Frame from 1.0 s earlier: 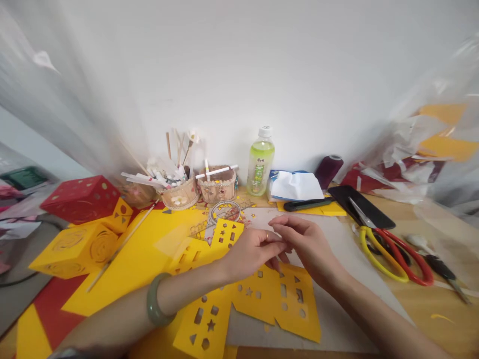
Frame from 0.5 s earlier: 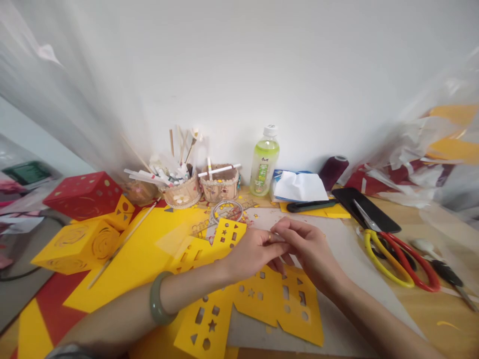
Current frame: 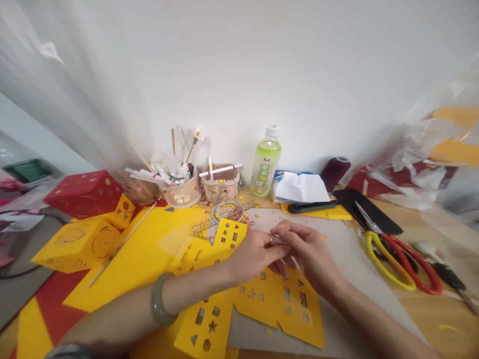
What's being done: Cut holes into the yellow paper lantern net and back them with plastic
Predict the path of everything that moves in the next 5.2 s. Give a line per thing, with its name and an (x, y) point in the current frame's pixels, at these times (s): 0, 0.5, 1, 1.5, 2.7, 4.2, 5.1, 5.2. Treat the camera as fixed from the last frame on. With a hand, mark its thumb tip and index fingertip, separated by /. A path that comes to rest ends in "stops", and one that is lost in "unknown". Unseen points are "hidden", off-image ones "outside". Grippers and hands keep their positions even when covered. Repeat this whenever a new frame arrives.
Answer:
clear plastic backing square: hidden (287, 258) (288, 258) (287, 257) hidden (273, 240) stops
left hand: (298, 246)/(292, 262) (300, 244)/(291, 263) (301, 242)/(291, 263) (301, 244)/(291, 261) (270, 230)/(284, 215) (266, 230)/(279, 217) (273, 226)/(291, 228) (276, 223)/(289, 228)

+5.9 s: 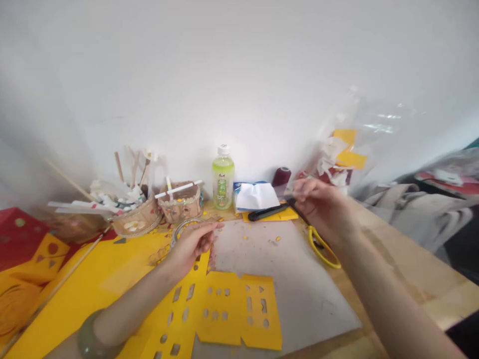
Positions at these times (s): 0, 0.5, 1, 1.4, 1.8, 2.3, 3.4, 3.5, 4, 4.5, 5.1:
yellow paper lantern net: (201, 302) (201, 302) (201, 302) (201, 302) (201, 302) (201, 302) (201, 302) (201, 302) (210, 283) stops
clear plastic backing square: (213, 249) hidden hidden hidden hidden hidden (249, 258) (257, 258) (237, 276) (223, 269) (224, 267)
clear protective film: (288, 189) (388, 109) hidden hidden hidden hidden hidden hidden hidden hidden hidden
left hand: (219, 224)/(223, 226) (231, 235)/(231, 241) (231, 234)/(231, 242) (229, 235)/(231, 243) (230, 234)/(231, 243) (229, 235)/(231, 243) (240, 250)/(241, 245) (234, 262)/(236, 251) (211, 297)/(220, 257) (215, 263)/(217, 262) (212, 257)/(212, 262)
right hand: (308, 191)/(305, 197) (393, 85)/(402, 92) (371, 95)/(388, 102) (390, 69)/(368, 100) (386, 71)/(365, 98) (434, 24)/(379, 66) (261, 254)/(262, 258) (272, 251)/(273, 254) (252, 275)/(247, 277) (245, 261)/(244, 270) (240, 253)/(237, 259)

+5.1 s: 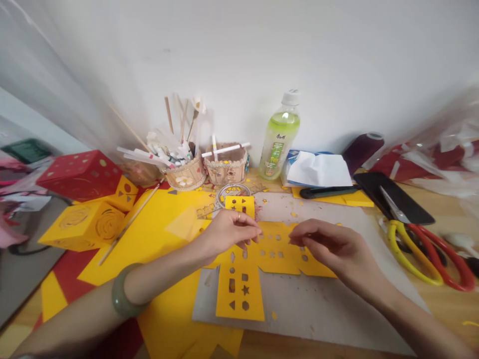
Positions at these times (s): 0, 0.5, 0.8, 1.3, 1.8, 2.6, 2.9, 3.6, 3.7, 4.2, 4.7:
left hand: (261, 231)/(260, 235) (250, 233)/(256, 238) (249, 236)/(254, 241) (250, 236)/(253, 242) (249, 236)/(253, 242) (256, 251)/(264, 251) (253, 252)/(264, 251) (251, 254)/(264, 251) (249, 253)/(264, 252) (245, 254)/(264, 266) (245, 248)/(257, 255)
right hand: (298, 236)/(292, 240) (289, 245)/(285, 244) (288, 245)/(282, 247) (286, 244)/(281, 247) (286, 244)/(281, 246) (287, 244)/(281, 247) (300, 237)/(297, 236) (286, 261)/(281, 241) (285, 269)/(279, 246) (328, 273)/(314, 262) (265, 252)/(263, 256)

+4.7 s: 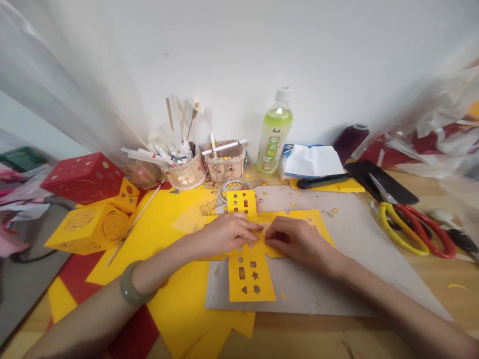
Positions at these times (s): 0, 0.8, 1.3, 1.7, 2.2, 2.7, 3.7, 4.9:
clear protective film: hidden hidden hidden hidden hidden hidden (262, 237) (345, 188)
right hand: (270, 239)/(268, 244) (269, 239)/(269, 246) (269, 240)/(269, 247) (269, 239)/(268, 247) (270, 239)/(269, 246) (268, 238)/(269, 244) (268, 239)/(267, 243) (357, 185)/(352, 184)

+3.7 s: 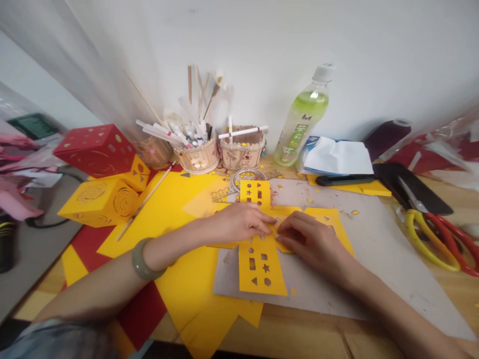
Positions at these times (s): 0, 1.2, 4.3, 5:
clear protective film: (275, 231) (382, 189) hidden hidden
left hand: (258, 226)/(271, 237) (266, 233)/(274, 238) (272, 237)/(285, 243) (266, 230)/(275, 239)
right hand: (282, 233)/(281, 238) (401, 187)/(390, 185) unknown

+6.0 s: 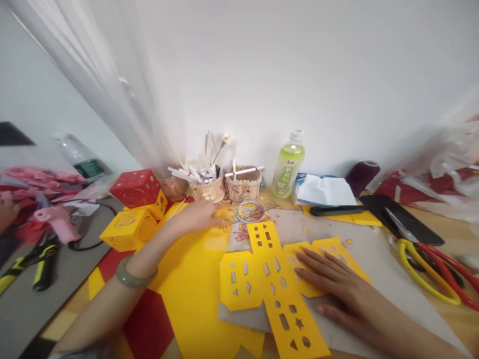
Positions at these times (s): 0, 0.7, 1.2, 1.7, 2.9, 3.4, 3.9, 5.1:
yellow paper lantern net: (281, 273) (269, 268) stops
clear plastic bag of paper scraps: (438, 170) (438, 170) outside outside outside (371, 137) (337, 146) (324, 152)
clear plastic backing square: (299, 267) (288, 263) stops
blue and white tissue pack: (324, 190) (324, 190) (331, 190) (334, 189) (371, 189) (390, 187) stops
left hand: (223, 219)/(223, 210) (229, 214)/(230, 202) (315, 212)/(321, 200) (319, 212)/(322, 203) (347, 204)/(340, 194) (299, 202)/(305, 200) (296, 199)/(295, 191) (307, 201)/(302, 191)
right hand: (315, 307)/(294, 270) (422, 206)/(422, 202) unknown

